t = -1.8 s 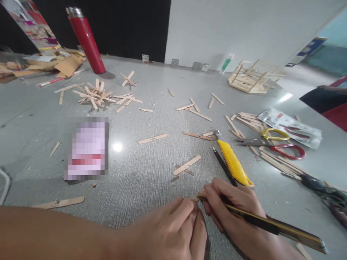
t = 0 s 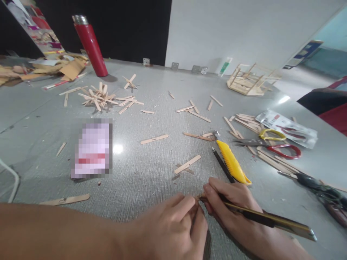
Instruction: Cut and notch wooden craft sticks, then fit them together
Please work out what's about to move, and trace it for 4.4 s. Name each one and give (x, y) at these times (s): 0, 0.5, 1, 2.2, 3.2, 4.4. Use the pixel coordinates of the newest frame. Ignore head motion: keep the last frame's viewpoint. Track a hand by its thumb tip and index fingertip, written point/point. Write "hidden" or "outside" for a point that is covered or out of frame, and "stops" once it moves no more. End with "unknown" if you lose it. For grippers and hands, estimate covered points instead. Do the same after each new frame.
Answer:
slim black and yellow utility knife: (258, 216) (259, 227) (258, 220) (256, 213) (255, 212) (262, 212)
left hand: (195, 223)/(198, 211) (196, 223)/(199, 212) (194, 222)/(196, 214) (193, 221)/(197, 215) (195, 222)/(197, 212) (176, 202)/(180, 210)
right hand: (202, 187)/(218, 209) (204, 187)/(217, 210) (209, 184)/(219, 210) (204, 183)/(213, 210) (203, 183)/(212, 208) (215, 174)/(217, 189)

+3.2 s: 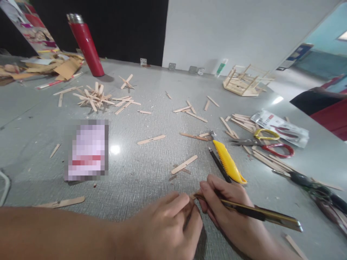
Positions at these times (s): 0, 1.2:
slim black and yellow utility knife: (249, 210) (256, 210)
left hand: (192, 222)/(194, 212) (173, 203)/(177, 211)
right hand: (199, 182)/(209, 208) (211, 173)/(213, 188)

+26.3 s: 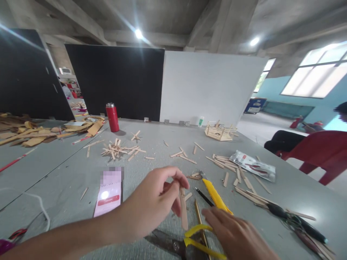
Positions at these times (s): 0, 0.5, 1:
wooden craft stick: (183, 208) (188, 216) (189, 215)
left hand: (181, 183)/(186, 191) (194, 218)/(191, 212) (194, 217)/(194, 223)

